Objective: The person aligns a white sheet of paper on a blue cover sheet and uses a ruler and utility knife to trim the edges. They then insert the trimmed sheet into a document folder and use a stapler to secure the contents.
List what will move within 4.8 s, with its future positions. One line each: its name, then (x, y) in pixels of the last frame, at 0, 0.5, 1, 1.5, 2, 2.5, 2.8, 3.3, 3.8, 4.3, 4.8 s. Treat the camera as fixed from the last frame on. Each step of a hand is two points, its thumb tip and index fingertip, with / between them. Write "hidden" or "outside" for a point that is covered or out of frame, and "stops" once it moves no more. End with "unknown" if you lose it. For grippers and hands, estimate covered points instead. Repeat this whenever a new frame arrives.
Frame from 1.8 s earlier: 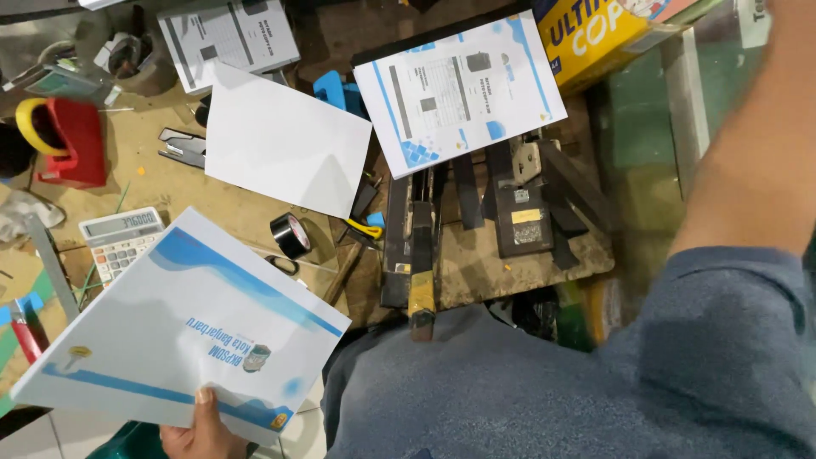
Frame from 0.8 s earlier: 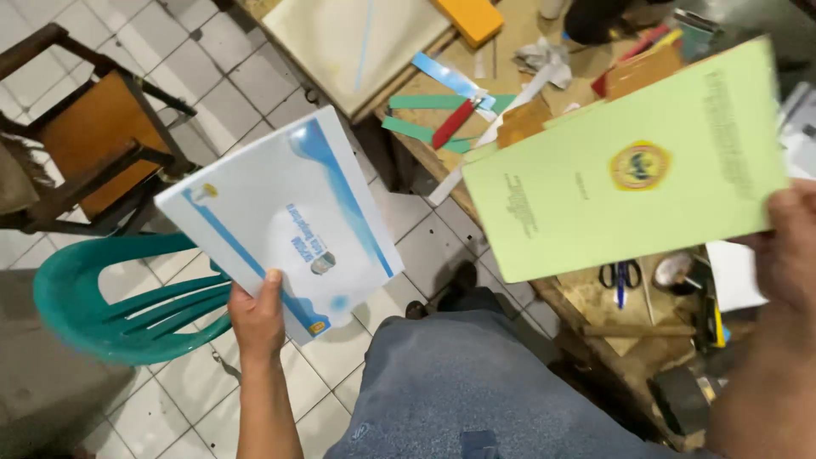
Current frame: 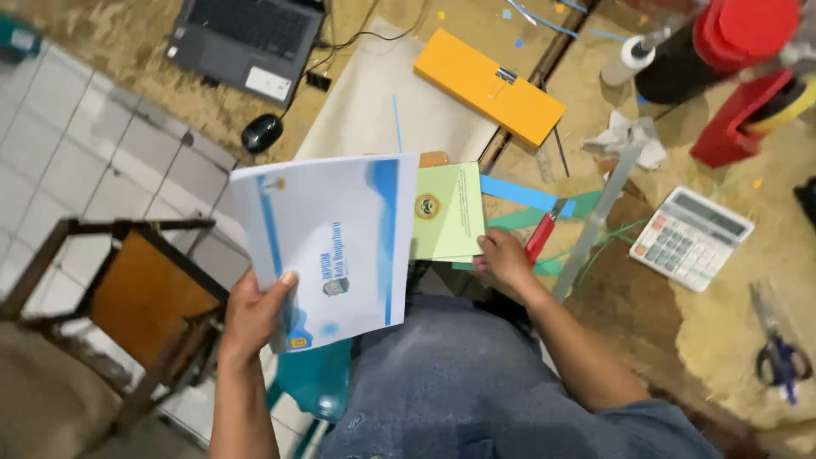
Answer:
white and blue printed booklet: (329, 249) (400, 193) (319, 198) (326, 170) (329, 161) (330, 172) (326, 176) (315, 177) (347, 183) (102, 46) (280, 127)
green front cover with emblem: (442, 210) (628, 301) (459, 225) (401, 222) (330, 195) (333, 204) (330, 205) (309, 206) (347, 209) (190, 142) (361, 191)
green back cover: (446, 259) (446, 240) (446, 240) hidden hidden hidden hidden hidden hidden hidden hidden
thin blue strip: (396, 124) (396, 124) (396, 124) (396, 124) (396, 124) (396, 124) (396, 124) (396, 124) (396, 124) (504, 186) (303, 242)
left hand: (298, 283)/(290, 284) (378, 158)/(391, 160) (317, 131)/(316, 122) (326, 243)/(331, 240) (255, 184)/(252, 147) (264, 174)/(250, 139) (258, 179)/(244, 142) (221, 174)/(186, 123) (298, 184)/(293, 177) (129, 145)/(100, 115) (294, 188)/(287, 165)
right hand: (480, 240)/(477, 239) (613, 355)/(613, 345) (524, 302)/(522, 293) (479, 234)/(494, 233) (405, 232)/(417, 210) (418, 224)/(443, 203) (411, 226)/(438, 210) (398, 223)/(418, 209) (410, 231)/(426, 201) (533, 222)/(557, 210) (394, 221)/(409, 200)

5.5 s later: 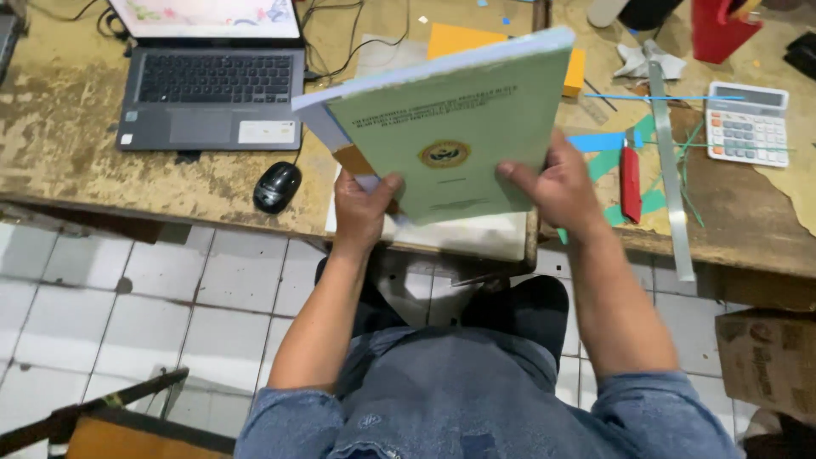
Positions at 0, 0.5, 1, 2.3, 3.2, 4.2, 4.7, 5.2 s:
white and blue printed booklet: (325, 121) (410, 141) (328, 103) (425, 126) (460, 166) (432, 110) (452, 147) (475, 207)
green front cover with emblem: (446, 143) (416, 176) (467, 129) (466, 170) (448, 201) (441, 163) (445, 183) (472, 241)
left hand: (404, 179)/(387, 162) (329, 203)/(298, 174) (391, 173)/(386, 148) (334, 184)/(328, 156) (362, 208)/(352, 196) (367, 150)/(368, 160) (360, 186)/(350, 176) (390, 233)/(383, 220)
right hand: (503, 170)/(512, 135) (471, 174)/(470, 147) (530, 164)/(535, 123) (552, 147)/(558, 113) (519, 198)/(521, 182) (516, 156)/(514, 159) (513, 186)/(520, 164) (561, 261)/(563, 254)

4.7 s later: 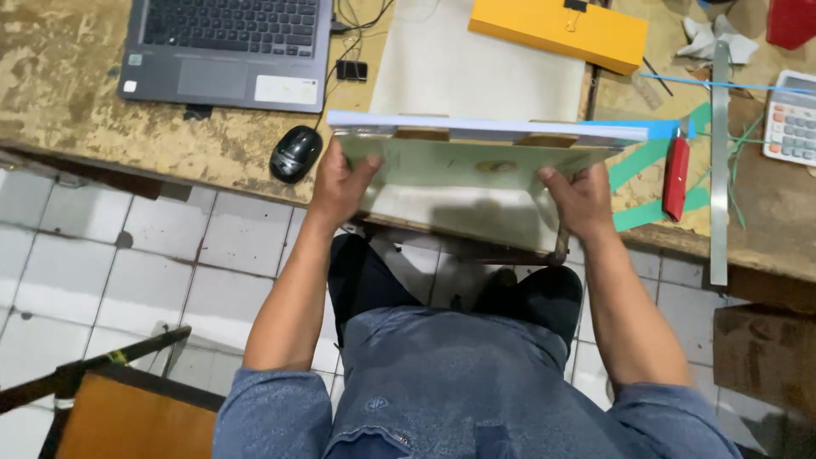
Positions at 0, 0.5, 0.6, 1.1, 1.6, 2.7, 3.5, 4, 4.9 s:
white and blue printed booklet: (485, 126) (499, 193) (542, 211) (675, 310) (789, 330) outside outside outside outside
green front cover with emblem: (472, 166) (493, 228) (526, 252) (629, 353) (740, 373) outside outside outside outside
left hand: (382, 162)/(372, 149) (407, 213)/(401, 199) (442, 225)/(439, 209) (580, 296)/(577, 280) (697, 315)/(689, 304) outside outside outside outside
right hand: (543, 174)/(552, 150) (584, 257)/(586, 249) (613, 288)/(616, 281) (694, 412)/(685, 399) (805, 423)/(797, 411) outside outside outside outside

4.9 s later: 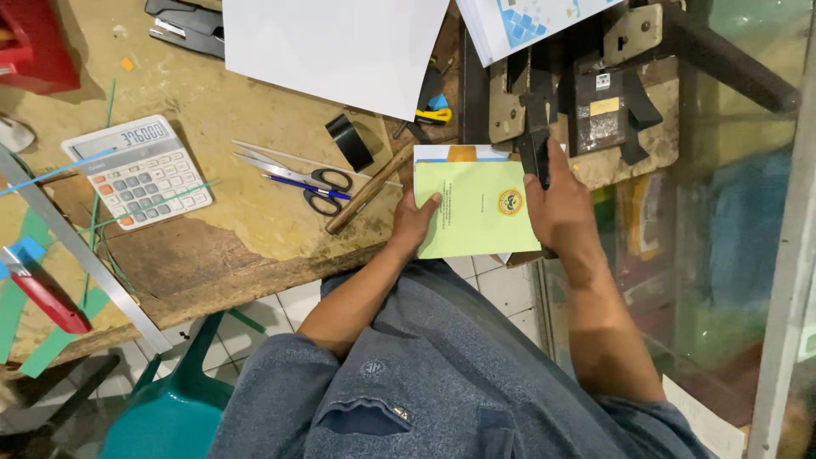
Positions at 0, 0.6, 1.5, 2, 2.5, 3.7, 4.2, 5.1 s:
white and blue printed booklet: (490, 153) (493, 153) (490, 156) (491, 157) (480, 148) (449, 154) (450, 158) (543, 152)
green front cover with emblem: (482, 208) (487, 207) (487, 210) (490, 210) (476, 205) (448, 210) (449, 214) (530, 206)
heavy-duty lever stapler: (533, 134) (538, 132) (534, 133) (533, 138) (550, 127) (560, 129) (563, 126) (528, 136)
left hand: (441, 197)/(434, 199) (445, 198)/(436, 200) (446, 199)/(439, 202) (447, 202)/(439, 204) (427, 196)/(419, 196) (399, 202)/(391, 202) (398, 201)/(392, 201) (474, 225)/(470, 227)
right hand: (529, 178)/(550, 143) (527, 177)/(552, 138) (520, 182)/(546, 142) (520, 187)/(537, 166) (552, 150)/(574, 104) (553, 177)/(569, 142) (549, 170)/(580, 129) (582, 208)/(584, 211)

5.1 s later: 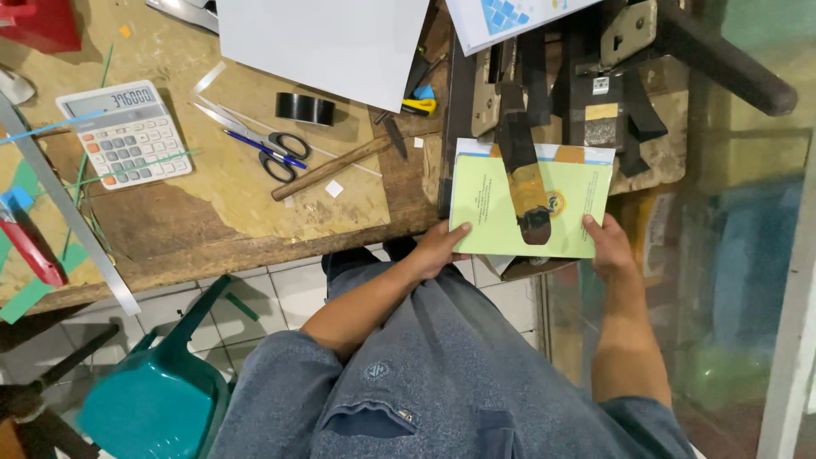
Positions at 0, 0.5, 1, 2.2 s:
white and blue printed booklet: (546, 152) (481, 146) (480, 139) (412, 183)
green front cover with emblem: (529, 207) (511, 204) (503, 195) (441, 242)
heavy-duty lever stapler: (515, 134) (515, 134) (517, 123) (555, 135)
left hand: (468, 223)/(465, 224) (477, 224)/(478, 223) (477, 215)/(475, 217) (381, 298)/(385, 280)
right hand: (583, 212)/(586, 216) (554, 130)/(573, 93) (515, 154)/(535, 127) (467, 309)/(463, 286)

